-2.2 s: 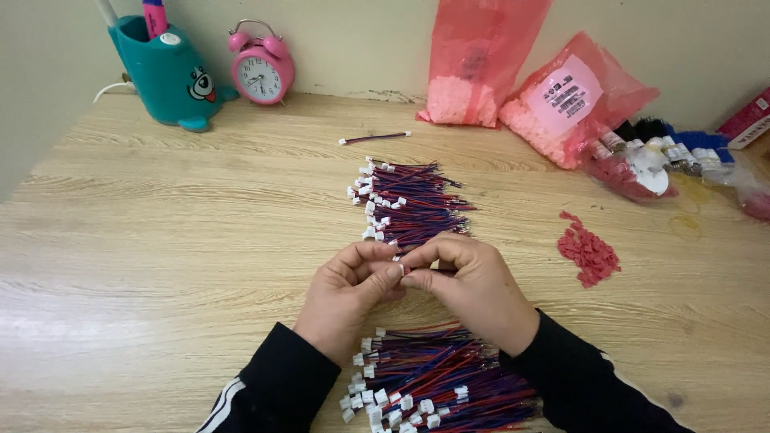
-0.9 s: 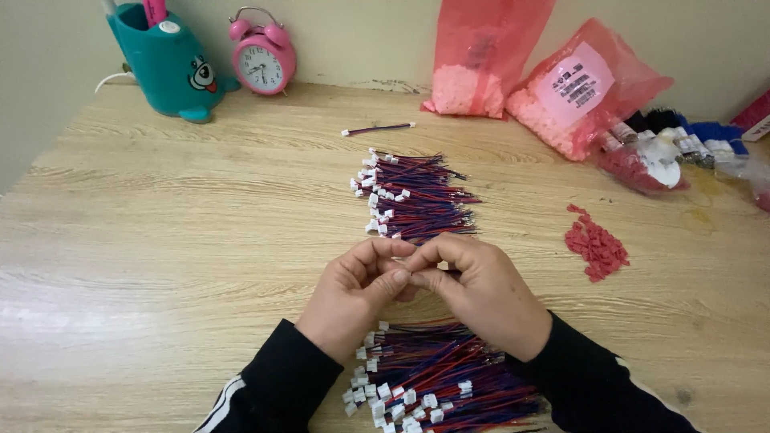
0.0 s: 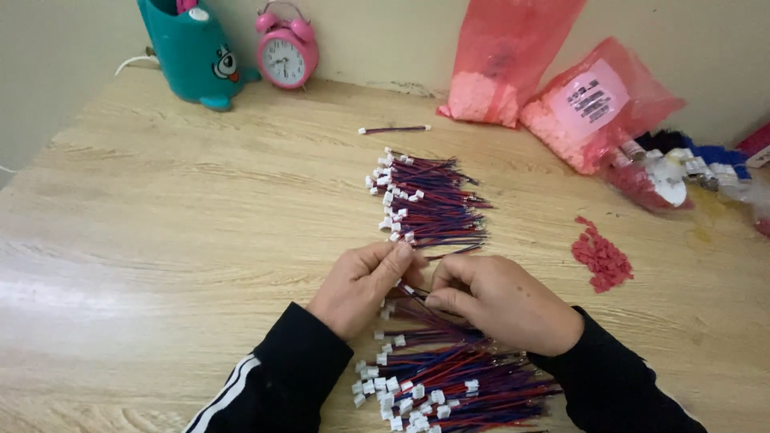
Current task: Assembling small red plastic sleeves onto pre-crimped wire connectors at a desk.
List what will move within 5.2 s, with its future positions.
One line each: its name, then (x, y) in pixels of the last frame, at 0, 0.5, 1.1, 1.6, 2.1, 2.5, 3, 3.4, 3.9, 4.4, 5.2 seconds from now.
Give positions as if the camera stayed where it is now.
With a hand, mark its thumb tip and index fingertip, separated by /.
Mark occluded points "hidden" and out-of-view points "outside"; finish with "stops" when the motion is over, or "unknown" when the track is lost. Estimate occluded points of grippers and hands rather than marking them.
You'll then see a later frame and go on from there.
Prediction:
red and blue wire with white connector: (428, 302) (440, 299) (433, 305) (447, 287) (463, 274) (463, 278) (464, 277) (465, 269) (430, 259) (454, 268) (434, 276)
small red plastic sleeve: hidden hidden hidden hidden hidden (542, 291) (533, 294) (491, 282) (428, 264) (424, 263) hidden
left hand: (408, 249)/(425, 269) (413, 258)/(424, 274) (416, 285)/(418, 268) (414, 285)/(423, 280) (409, 276)/(413, 268) (410, 276)/(414, 268) (414, 274)/(417, 266) (419, 267)/(420, 261) (407, 252)/(410, 253) (413, 254)/(411, 243) (417, 267)/(416, 245)
right hand: (428, 298)/(445, 302) (439, 289)/(438, 297) (428, 302)/(421, 300) (447, 290)/(442, 281) (598, 278)/(595, 270) (605, 285)/(589, 271) (533, 299)/(537, 297) (549, 267)/(546, 276) (434, 278)/(427, 261) (426, 268)/(432, 255) (430, 275)/(427, 268)

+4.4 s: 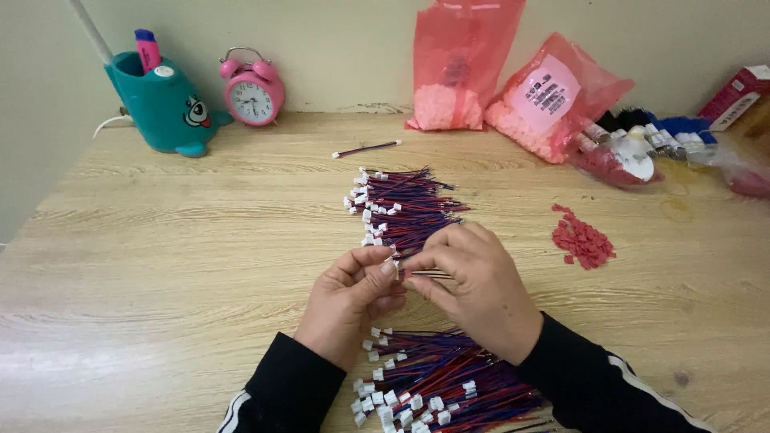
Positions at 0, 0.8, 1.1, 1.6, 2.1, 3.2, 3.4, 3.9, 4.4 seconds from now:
red and blue wire with white connector: (430, 275) (411, 285) (411, 288) (437, 299) (443, 301) (425, 299) (419, 295) (416, 268) (447, 257)
left hand: (392, 267)/(389, 256) (397, 280)/(395, 258) (397, 281)/(395, 257) (415, 305)/(417, 274) (418, 309)/(418, 268) (406, 296)/(403, 247) (407, 293)/(407, 253) (397, 271)/(393, 249) (388, 260)/(399, 285)
right hand: (403, 279)/(406, 265) (408, 285)/(405, 279) (403, 290)/(402, 284) (415, 325)/(426, 318) (419, 326)/(430, 320) (419, 295)/(408, 294) (418, 293)/(410, 294) (408, 285)/(406, 276) (416, 317)/(429, 318)

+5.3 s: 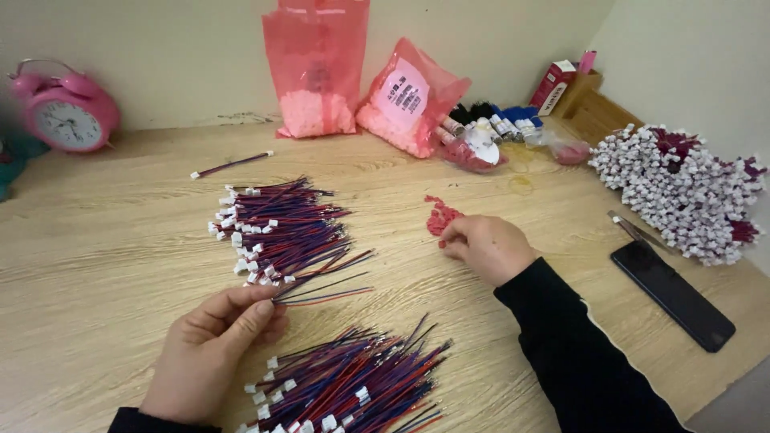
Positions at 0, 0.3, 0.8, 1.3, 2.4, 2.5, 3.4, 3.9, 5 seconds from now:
red and blue wire with white connector: (322, 292) (323, 296) (323, 298) (324, 308) (319, 291) (319, 290) (312, 304) (302, 293) (300, 290)
small red plastic sleeve: hidden (432, 272) (429, 274) (428, 274) hidden hidden (288, 285) (274, 297) (276, 298)
left hand: (265, 310)/(275, 296) (269, 314)/(278, 297) (271, 315)/(278, 298) (281, 313)/(288, 305) (268, 301)/(278, 295) (267, 301)/(277, 295) (283, 296)/(297, 285) (265, 289)/(275, 297) (267, 297)/(275, 302)
right hand: (445, 253)/(446, 244) (449, 245)/(451, 243) (429, 274)/(433, 272) (430, 276)/(429, 268) (426, 260)/(429, 265) (425, 254)/(429, 260) (293, 285)/(280, 285) (279, 303)/(273, 289) (280, 301)/(280, 295)

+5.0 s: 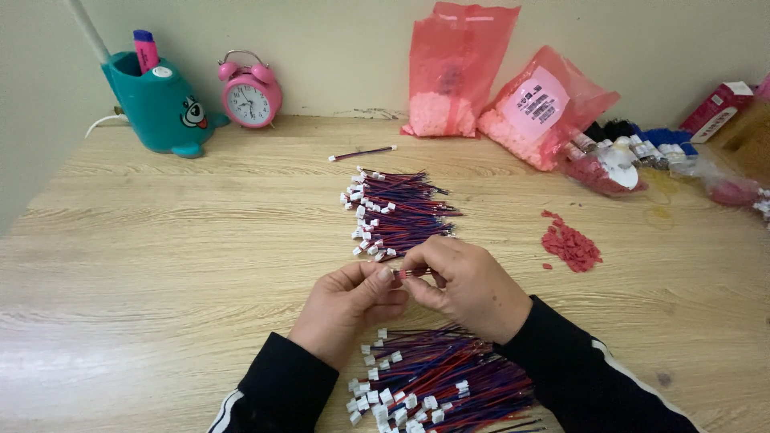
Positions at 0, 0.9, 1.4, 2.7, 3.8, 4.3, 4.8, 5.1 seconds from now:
red and blue wire with white connector: (420, 274) (419, 275) (418, 275) (421, 283) (421, 271) (426, 267) (427, 258) (427, 258)
left hand: (389, 274)/(394, 280) (389, 274)/(394, 282) (390, 279)/(395, 286) (403, 289)/(406, 289) (392, 277)/(393, 283) (394, 277)/(395, 283) (383, 262)/(374, 242) (387, 267)/(393, 256)
right hand: (404, 279)/(406, 274) (397, 282)/(390, 274) (399, 279)/(390, 274) (406, 285)/(405, 287) (401, 274)/(393, 271) (402, 271)/(393, 275) (407, 337)/(414, 326) (412, 306)/(422, 310)

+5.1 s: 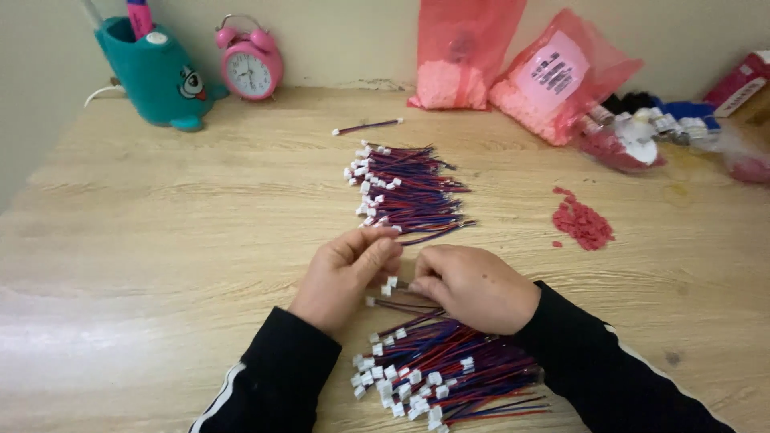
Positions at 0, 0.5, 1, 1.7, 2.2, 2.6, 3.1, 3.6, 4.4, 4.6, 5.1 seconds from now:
red and blue wire with white connector: (415, 286) (442, 287) (439, 283) (418, 247) (428, 254) (427, 252) (424, 251) (426, 251) (432, 253) (434, 258) (428, 250)
small red plastic sleeve: (557, 244) hidden hidden (422, 239) (406, 252) (405, 250) (405, 253) hidden hidden hidden hidden
left hand: (391, 243)/(398, 232) (405, 284)/(411, 274) (403, 269)/(407, 255) (396, 254)/(396, 244) (392, 254)/(387, 238) (392, 253)/(387, 235) (392, 254)/(388, 234) (395, 254)/(392, 234) (398, 259)/(394, 235) (401, 262)/(399, 236) (401, 257)/(392, 228)
right hand: (416, 282)/(427, 287) (533, 221)/(533, 215) (555, 239)/(561, 247) (427, 237)/(424, 237) (404, 253)/(403, 249) (403, 256)/(400, 240) (404, 258)/(400, 250) (403, 260)/(404, 252) (407, 256)/(401, 254) (408, 259)/(404, 258) (403, 253)/(399, 254)

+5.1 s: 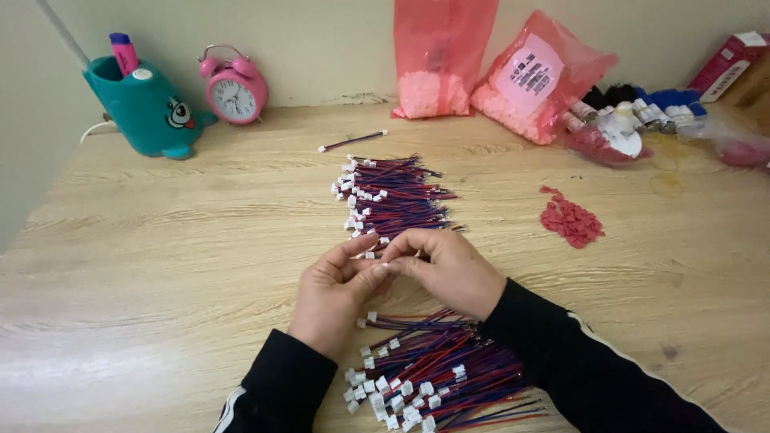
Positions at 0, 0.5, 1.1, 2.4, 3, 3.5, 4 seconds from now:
red and blue wire with white connector: hidden hidden (410, 295) (422, 250) stops
small red plastic sleeve: hidden hidden hidden hidden hidden (525, 208) (445, 234)
left hand: (385, 268)/(377, 239) (380, 260)/(373, 234) (380, 264)/(392, 259) (371, 262)/(382, 253) (373, 260)/(382, 255) (375, 264)/(383, 261) (381, 261)/(388, 261)
right hand: (386, 264)/(382, 264) (391, 257)/(382, 243) (409, 283)/(418, 285) (519, 235)/(524, 233) (525, 207)/(529, 214) (532, 209)/(529, 216) (449, 235)/(444, 238)

